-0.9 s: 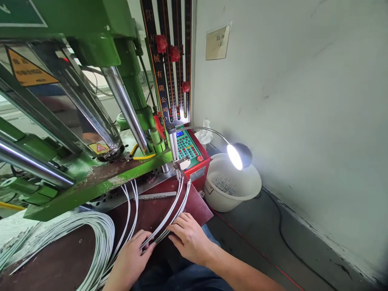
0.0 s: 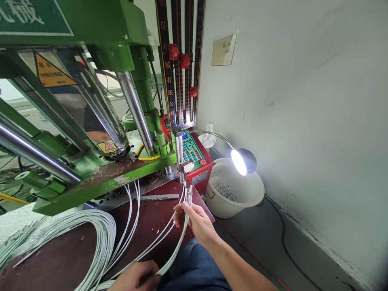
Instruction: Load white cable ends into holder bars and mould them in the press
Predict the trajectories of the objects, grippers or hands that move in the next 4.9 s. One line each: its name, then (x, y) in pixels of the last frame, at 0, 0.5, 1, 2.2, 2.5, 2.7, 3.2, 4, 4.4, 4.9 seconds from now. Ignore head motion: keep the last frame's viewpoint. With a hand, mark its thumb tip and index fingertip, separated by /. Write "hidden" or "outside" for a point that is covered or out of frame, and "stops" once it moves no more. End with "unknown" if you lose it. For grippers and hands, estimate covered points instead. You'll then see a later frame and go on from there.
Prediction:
metal holder bar: (160, 197) (160, 197) (160, 197) (160, 197) (160, 197) (160, 197) (160, 197) (163, 200) (178, 207) (174, 210)
bunch of white cables: (181, 239) (187, 241) (188, 244) (197, 248) (195, 252) (194, 252) (195, 255) (186, 261) (188, 259) (186, 263)
right hand: (184, 204)/(174, 215) (185, 216)/(176, 222) (178, 217)/(171, 224) (180, 212)/(174, 214) (182, 208)/(178, 212) (183, 207)/(177, 211) (180, 222)/(169, 219) (167, 203)/(169, 200) (182, 209)/(175, 206) (179, 214)/(171, 211)

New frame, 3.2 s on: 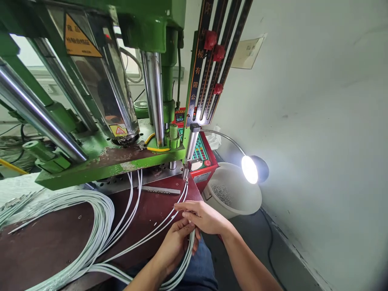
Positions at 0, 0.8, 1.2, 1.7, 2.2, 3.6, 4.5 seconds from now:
metal holder bar: (161, 191) (164, 193) (180, 203) stops
bunch of white cables: (189, 252) (167, 260) (177, 258) (176, 263) (178, 262) (177, 258) (178, 256)
left hand: (199, 224)/(201, 236) (180, 223)/(181, 227) (190, 223)/(189, 237) (192, 220)/(188, 236) (187, 220)/(189, 228) (184, 215)/(182, 224) (181, 214)/(182, 229)
right hand: (182, 218)/(170, 213) (169, 197)/(170, 194) (184, 206)/(176, 202) (181, 210)/(172, 206) (183, 208)/(175, 203) (185, 205)/(177, 201) (184, 205)/(175, 201)

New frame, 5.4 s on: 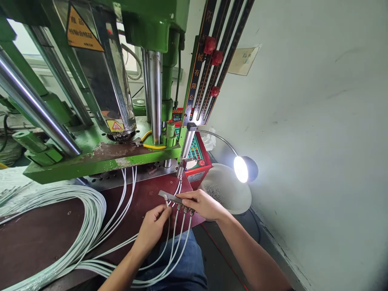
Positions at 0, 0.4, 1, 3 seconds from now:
metal holder bar: (175, 200) (190, 214) (142, 191) (144, 183)
bunch of white cables: (176, 247) (190, 256) (160, 224) (150, 216)
left hand: (173, 207)/(173, 219) (167, 189)/(168, 187) (113, 189)/(111, 191) (129, 186)/(134, 184)
right hand: (183, 203)/(174, 200) (197, 219)/(186, 214) (156, 194)/(148, 193) (140, 160)/(141, 165)

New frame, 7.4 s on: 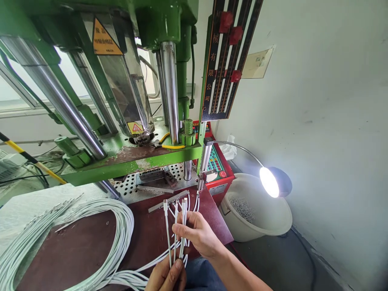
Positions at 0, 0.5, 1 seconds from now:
right hand: (172, 227)/(177, 236) (166, 229)/(169, 239) (190, 205)/(179, 209)

